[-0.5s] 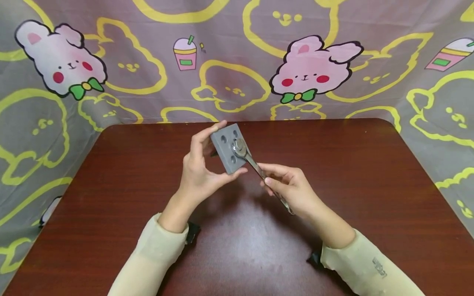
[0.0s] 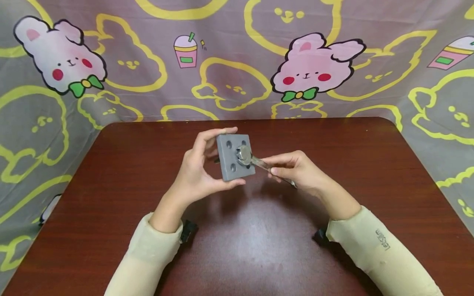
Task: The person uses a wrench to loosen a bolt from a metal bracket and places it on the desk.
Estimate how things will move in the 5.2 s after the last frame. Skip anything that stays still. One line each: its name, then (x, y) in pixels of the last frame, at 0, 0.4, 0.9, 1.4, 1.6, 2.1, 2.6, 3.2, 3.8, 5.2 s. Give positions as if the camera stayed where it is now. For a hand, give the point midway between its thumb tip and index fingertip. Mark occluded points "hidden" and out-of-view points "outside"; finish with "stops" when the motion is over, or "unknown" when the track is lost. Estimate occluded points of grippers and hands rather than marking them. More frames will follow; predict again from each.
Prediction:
silver combination wrench: (267, 167) (268, 165) (266, 171) (272, 160) (275, 158) (278, 158) (268, 168) (264, 165) (267, 171) (265, 171)
gray square bracket plate with holes: (236, 156) (240, 169) (242, 189) (237, 169) (238, 159) (233, 147) (234, 146) (235, 158) (239, 181) (233, 140)
steel hex bolt: (240, 155) (244, 169) (247, 189) (243, 167) (244, 158) (239, 144) (241, 143) (239, 156) (244, 181) (238, 140)
left hand: (234, 158) (242, 172) (245, 190) (239, 170) (238, 160) (232, 147) (234, 147) (234, 160) (240, 181) (232, 142)
right hand: (265, 167) (268, 166) (269, 170) (274, 159) (277, 159) (278, 162) (267, 171) (266, 168) (273, 170) (261, 172)

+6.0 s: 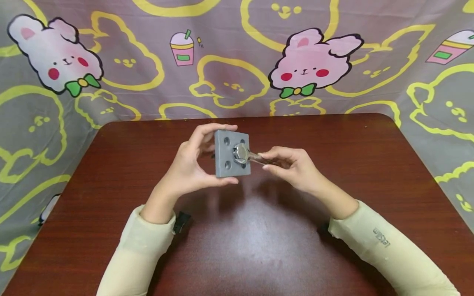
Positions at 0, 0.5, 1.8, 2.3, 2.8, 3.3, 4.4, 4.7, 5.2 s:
silver combination wrench: (263, 160) (264, 163) (290, 155) (289, 160) (288, 160) (285, 162) (299, 162) stops
gray square bracket plate with holes: (233, 154) (235, 172) (229, 168) (232, 172) (234, 172) (235, 172) (244, 169) stops
steel hex bolt: (237, 152) (241, 171) (234, 169) (237, 173) (239, 172) (240, 174) (249, 170) (250, 170) (250, 166)
left hand: (230, 155) (236, 173) (230, 170) (234, 173) (237, 173) (238, 174) (249, 171) stops
right hand: (262, 163) (264, 163) (284, 159) (282, 164) (283, 163) (281, 164) (251, 172) (251, 169) (251, 167)

